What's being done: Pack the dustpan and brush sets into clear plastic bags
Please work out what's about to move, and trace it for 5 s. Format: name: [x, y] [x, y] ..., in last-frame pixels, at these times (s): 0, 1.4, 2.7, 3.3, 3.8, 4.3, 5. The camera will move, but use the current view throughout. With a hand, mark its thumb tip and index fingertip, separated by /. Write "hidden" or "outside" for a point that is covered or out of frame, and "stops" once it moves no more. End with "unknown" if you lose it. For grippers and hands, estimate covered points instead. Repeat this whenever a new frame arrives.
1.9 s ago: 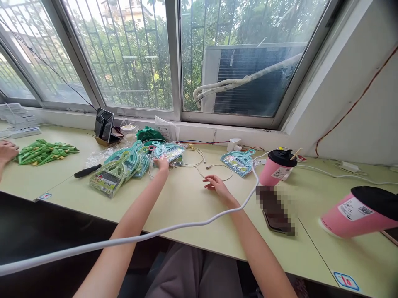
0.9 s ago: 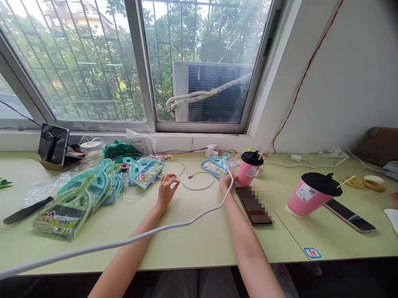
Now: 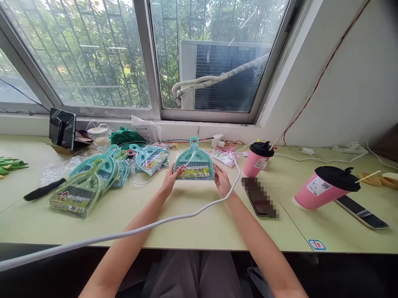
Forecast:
teal dustpan: [194, 162] [192, 161] [201, 167] [201, 166] [205, 163] [202, 166] [200, 168]
small teal brush: [194, 161] [191, 160] [202, 164] [202, 164] [206, 161] [203, 164] [201, 165]
clear plastic bag: [194, 163] [192, 162] [201, 167] [201, 166] [205, 163] [202, 165] [200, 167]
left hand: [183, 167]/[182, 162] [181, 167]/[179, 161] [191, 173]/[197, 169] [197, 178]/[197, 176] [195, 176]/[195, 176] [189, 169]/[194, 171] [191, 174]/[190, 172]
right hand: [214, 165]/[212, 163] [206, 175]/[203, 175] [212, 168]/[208, 168] [213, 167]/[208, 167] [218, 166]/[212, 165] [213, 167]/[209, 167] [211, 170]/[208, 170]

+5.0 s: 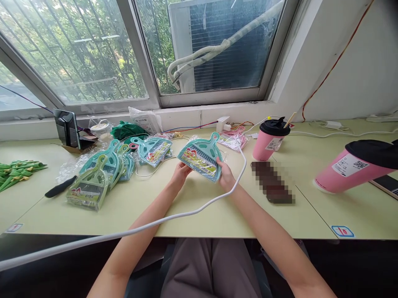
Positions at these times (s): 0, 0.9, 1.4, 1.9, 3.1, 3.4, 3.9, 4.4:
teal dustpan: [202, 156] [205, 156] [214, 150] [208, 154] [202, 165] [189, 158] [180, 158] [167, 149]
small teal brush: [203, 153] [206, 154] [215, 147] [209, 152] [204, 164] [190, 156] [182, 157] [168, 147]
colorful label card: [200, 163] [203, 163] [211, 156] [205, 162] [194, 169] [180, 165] [172, 165] [165, 157]
clear plastic bag: [202, 155] [205, 156] [214, 148] [209, 153] [218, 156] [211, 153] [222, 153] hidden
left hand: [193, 163]/[192, 161] [184, 155]/[192, 161] [192, 162]/[194, 163] [184, 156]/[188, 158] [192, 164]/[193, 162] [180, 161]/[180, 158] [174, 160]/[172, 157] [165, 154]/[160, 154]
right hand: [215, 157]/[212, 157] [219, 155]/[215, 152] [227, 153]/[223, 152] [222, 156]/[218, 155] [229, 149]/[227, 148] [214, 158]/[213, 156] [231, 152]/[230, 152] unknown

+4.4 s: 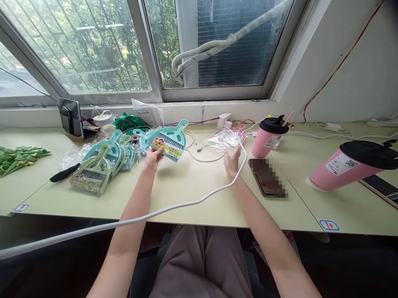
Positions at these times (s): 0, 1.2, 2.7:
teal dustpan: [168, 142] [193, 170] [198, 168]
small teal brush: [169, 141] [195, 168] [197, 165]
colorful label card: [166, 150] [216, 177] [237, 181]
left hand: [165, 147]/[161, 147] [182, 153]/[183, 152] [186, 155]/[191, 153]

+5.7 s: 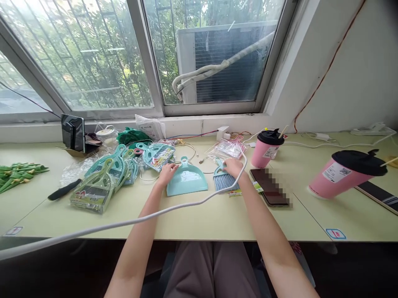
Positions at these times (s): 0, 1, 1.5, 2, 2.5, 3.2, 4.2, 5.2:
teal dustpan: [187, 180] [184, 172] [192, 171] [199, 178] [200, 180] [199, 181] [192, 177] [193, 173]
small teal brush: [224, 177] [217, 161] [200, 172] [199, 177] [200, 177] [199, 179] [192, 174] [192, 169]
colorful label card: [243, 190] [243, 190] [243, 190] [243, 190] [243, 190] [243, 190] [237, 194] [196, 179]
left hand: [178, 165]/[178, 168] [180, 160]/[176, 162] [191, 160]/[191, 161] [200, 168]/[197, 165] [197, 167]/[194, 169] [198, 167]/[197, 174] [190, 167]/[190, 167] [190, 177]/[186, 162]
right hand: [224, 168]/[223, 165] [226, 148]/[221, 147] [207, 160]/[202, 160] [203, 163]/[201, 161] [201, 168]/[200, 166] [200, 170]/[200, 169] [245, 198]/[242, 192] [199, 172]/[199, 163]

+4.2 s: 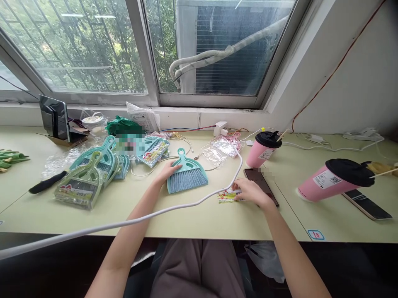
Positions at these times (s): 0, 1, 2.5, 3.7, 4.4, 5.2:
teal dustpan: [186, 175] [187, 171] [188, 156] hidden [236, 154] [234, 156]
small teal brush: [186, 172] [187, 167] [187, 153] hidden [235, 152] [234, 154]
colorful label card: [230, 195] [189, 178] [193, 164] hidden [242, 165] [241, 166]
clear plastic bag: [217, 152] [217, 152] [217, 152] hidden [210, 147] [199, 124]
left hand: [184, 165]/[184, 165] [184, 176]/[180, 159] [186, 166]/[183, 159] unknown
right hand: [237, 198]/[235, 193] [194, 171]/[194, 161] [198, 159]/[197, 159] unknown

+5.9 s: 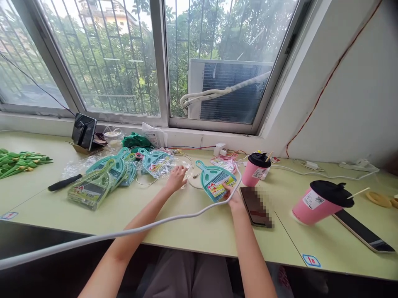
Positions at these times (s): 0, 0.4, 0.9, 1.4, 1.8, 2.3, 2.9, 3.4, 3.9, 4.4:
teal dustpan: [217, 182] [205, 183] [201, 187] [203, 184] [203, 181] [199, 185] [199, 187] stops
small teal brush: [215, 180] [203, 181] [199, 185] [201, 182] [202, 179] [197, 183] [197, 185] stops
colorful label card: [222, 187] [211, 187] [207, 191] [206, 190] [207, 188] [204, 190] stops
clear plastic bag: [178, 168] [173, 167] [173, 167] [184, 168] [189, 159] [181, 164] [183, 164] [178, 167] [179, 169] [177, 173]
left hand: [187, 179]/[188, 173] [183, 178]/[183, 175] [177, 175]/[180, 176] [193, 181]/[194, 182] [192, 176]/[195, 173] [186, 174]/[191, 171] [187, 176]/[193, 171] [188, 174]/[184, 168] [184, 179]/[185, 180] [186, 178]/[184, 173]
right hand: [222, 183]/[223, 182] [211, 184]/[213, 182] [206, 186]/[209, 185] [207, 184]/[209, 183] [208, 182]/[210, 182] [205, 184]/[206, 183] [202, 187]/[203, 185] [206, 187]/[207, 186] stops

